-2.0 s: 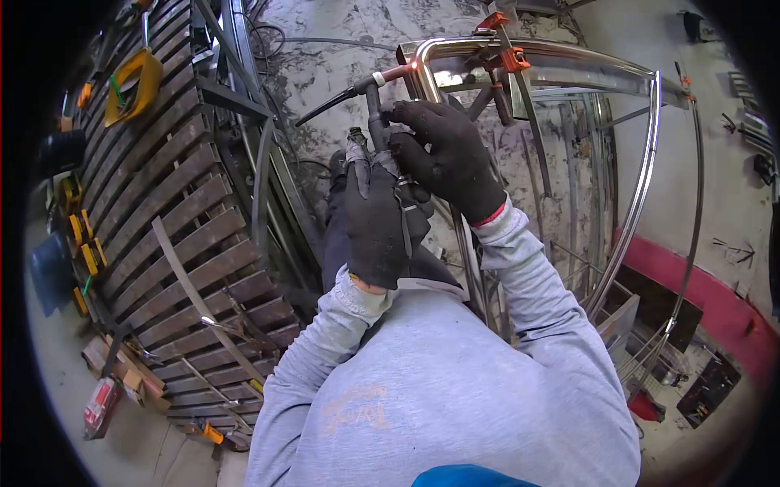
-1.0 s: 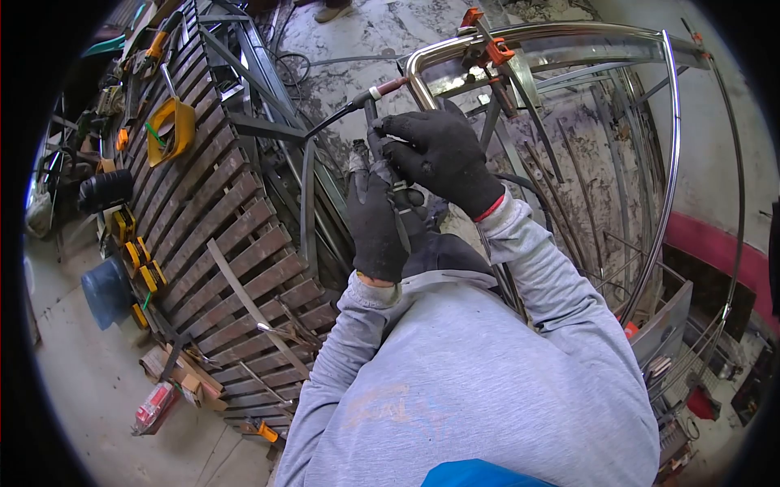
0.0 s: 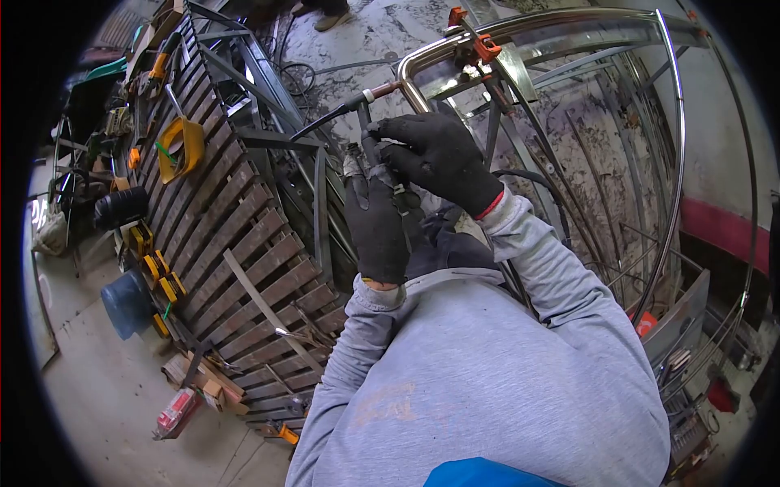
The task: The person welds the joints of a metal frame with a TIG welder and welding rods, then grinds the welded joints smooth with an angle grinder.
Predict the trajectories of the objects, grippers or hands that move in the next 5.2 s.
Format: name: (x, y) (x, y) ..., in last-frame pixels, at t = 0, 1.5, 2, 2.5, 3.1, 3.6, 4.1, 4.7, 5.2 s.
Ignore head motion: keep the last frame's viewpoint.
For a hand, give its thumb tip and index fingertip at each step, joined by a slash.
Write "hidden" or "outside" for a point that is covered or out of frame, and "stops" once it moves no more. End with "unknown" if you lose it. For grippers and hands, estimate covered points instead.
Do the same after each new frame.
black TIG welding torch with pink nozzle: (368, 140) (365, 134) (364, 135) (365, 133) (364, 130) (305, 150) (398, 157) (372, 137) (335, 120)
left hand: (388, 178)/(392, 170) (381, 175)/(374, 157) (369, 166)/(372, 160) (372, 163)/(363, 146) (370, 160)/(354, 138) (317, 170)/(330, 165) (386, 171)/(405, 170) (361, 154)/(374, 155) (319, 151)/(320, 143)
right hand: (390, 149)/(380, 128) (391, 155)/(383, 126) (387, 156)/(382, 125) (391, 152)/(383, 119) (391, 154)/(385, 120) (423, 154)/(430, 105) (434, 164)/(433, 139) stops

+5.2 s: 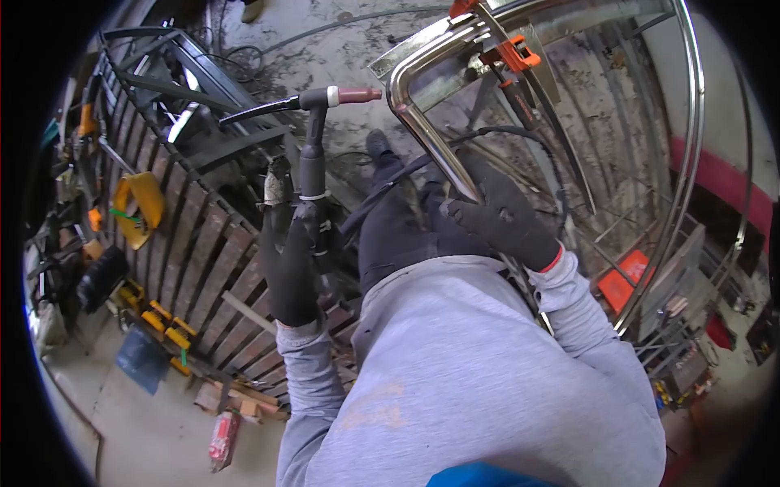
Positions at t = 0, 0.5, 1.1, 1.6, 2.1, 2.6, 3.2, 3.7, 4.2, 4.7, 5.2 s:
black TIG welding torch with pink nozzle: (312, 158) (455, 175) (534, 223) (634, 253) hidden hidden hidden (684, 60) (671, 47) (663, 45) (661, 52)
left hand: (305, 210)/(300, 188) (444, 207)/(443, 189) (464, 202)/(459, 181) (364, 121)/(362, 125) (248, 112)/(249, 110) (242, 8)/(235, 17) outside unknown
right hand: (450, 208)/(445, 166) (472, 172)/(462, 177) (549, 225)/(537, 213) (641, 253)/(633, 238) unknown

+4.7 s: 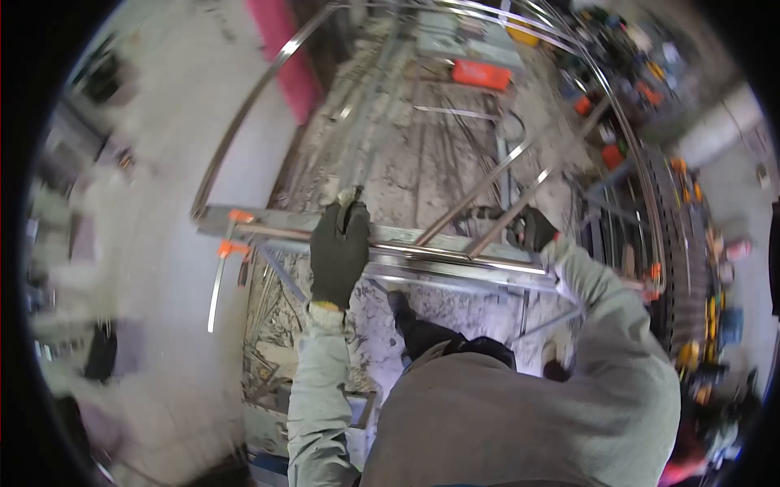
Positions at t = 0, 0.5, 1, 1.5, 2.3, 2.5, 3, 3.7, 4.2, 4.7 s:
black TIG welding torch with pink nozzle: (507, 220) (470, 211) (351, 141) (56, 240) (96, 296) (106, 268) (132, 280) (147, 301) (155, 268) (158, 253)
left hand: (359, 216)/(352, 200) (412, 209)/(417, 195) (343, 141)/(354, 148) (60, 261)/(68, 269) (104, 313)/(112, 300) (109, 290)/(116, 279) (131, 285)/(137, 281) (139, 289)/(144, 285) (147, 272)/(162, 274) (154, 265)/(165, 265)
right hand: (510, 216)/(503, 214) (498, 236)/(491, 231) (525, 210)/(520, 207) (381, 177)/(392, 139) (224, 227)/(212, 211) (190, 248)/(178, 237) (188, 256)/(178, 251) (205, 270)/(202, 265) (206, 270)/(201, 263) (167, 255)/(173, 249)

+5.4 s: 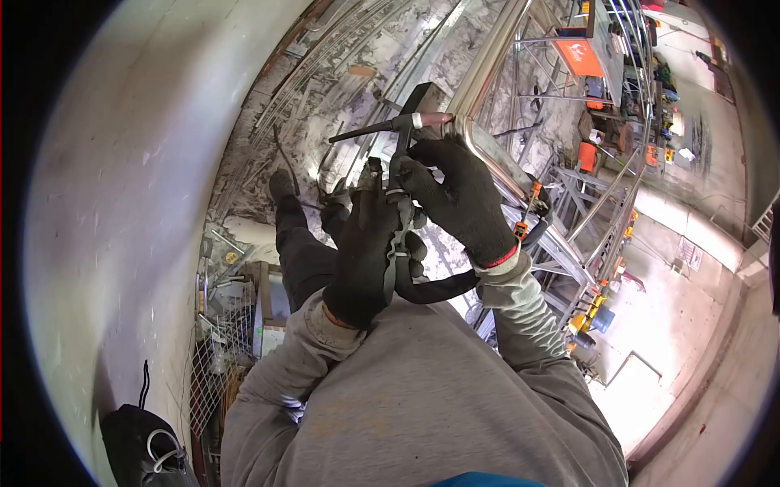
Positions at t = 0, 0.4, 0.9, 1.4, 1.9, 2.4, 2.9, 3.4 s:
left hand: (391, 196)/(406, 199) (415, 235)/(412, 212) (407, 209)/(406, 201) (419, 223)/(415, 209) (411, 215)/(408, 198) (412, 219)/(406, 196) (411, 218)/(408, 204) (408, 227)/(412, 202)

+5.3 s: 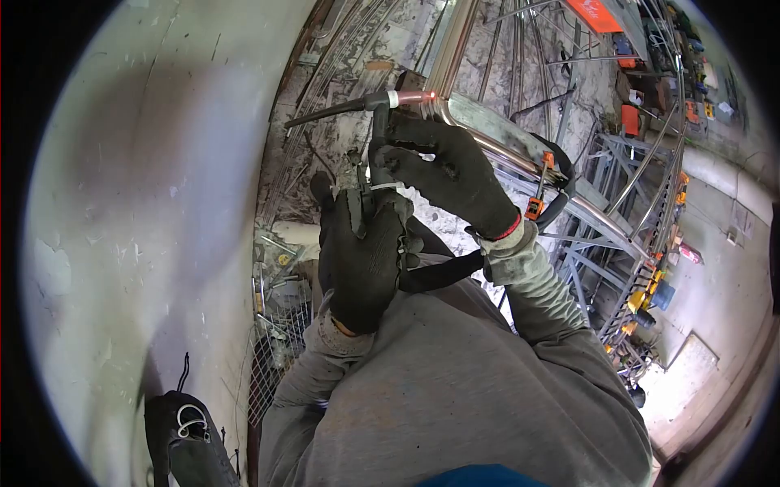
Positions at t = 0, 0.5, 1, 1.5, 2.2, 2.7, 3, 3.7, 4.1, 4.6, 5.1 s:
black TIG welding torch with pink nozzle: (378, 156) (381, 156) (383, 159) (386, 156) (390, 157) (394, 158) (402, 158) (401, 154) (429, 172) (419, 169) (451, 170)
left hand: (393, 207)/(396, 199) (400, 211)/(395, 198) (402, 213)/(399, 200) (402, 221)/(402, 202) (421, 228)/(399, 186) (418, 217)/(400, 186) (420, 214)/(385, 170) (425, 212)/(400, 178) (443, 213)/(418, 200) (454, 221)/(407, 184) (474, 215)/(410, 174)
right hand: (397, 160)/(388, 139) (399, 162)/(391, 140) (408, 154)/(393, 135) (423, 163)/(411, 140) (417, 159)/(410, 130) (421, 171)/(405, 143) (426, 163)/(412, 142) (416, 162)/(401, 149) (445, 176)/(423, 153) (427, 189)/(419, 166) (474, 205)/(454, 171)

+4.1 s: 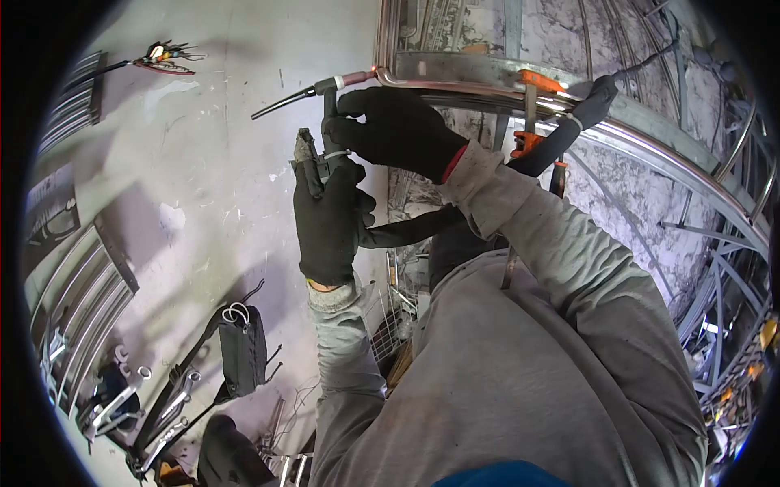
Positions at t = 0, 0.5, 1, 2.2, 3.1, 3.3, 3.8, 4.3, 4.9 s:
black TIG welding torch with pink nozzle: (331, 134) (329, 134) (336, 127) (344, 115) (344, 115) (344, 116) (345, 116) (351, 114) (354, 113)
left hand: (345, 162)/(344, 157) (348, 166)/(332, 147) (355, 157)/(318, 140) (365, 142)/(323, 125) (365, 140)/(322, 124) (367, 142)/(324, 127) (370, 145)/(321, 124) (377, 148)/(324, 124) (384, 149)/(344, 128)
right hand: (337, 133)/(342, 120) (351, 146)/(355, 130) (363, 148)/(366, 125) (365, 142)/(360, 109) (369, 143)/(372, 128) (369, 143)/(377, 122) (368, 143)/(381, 124) (369, 135)/(379, 120) (368, 150)/(375, 126)

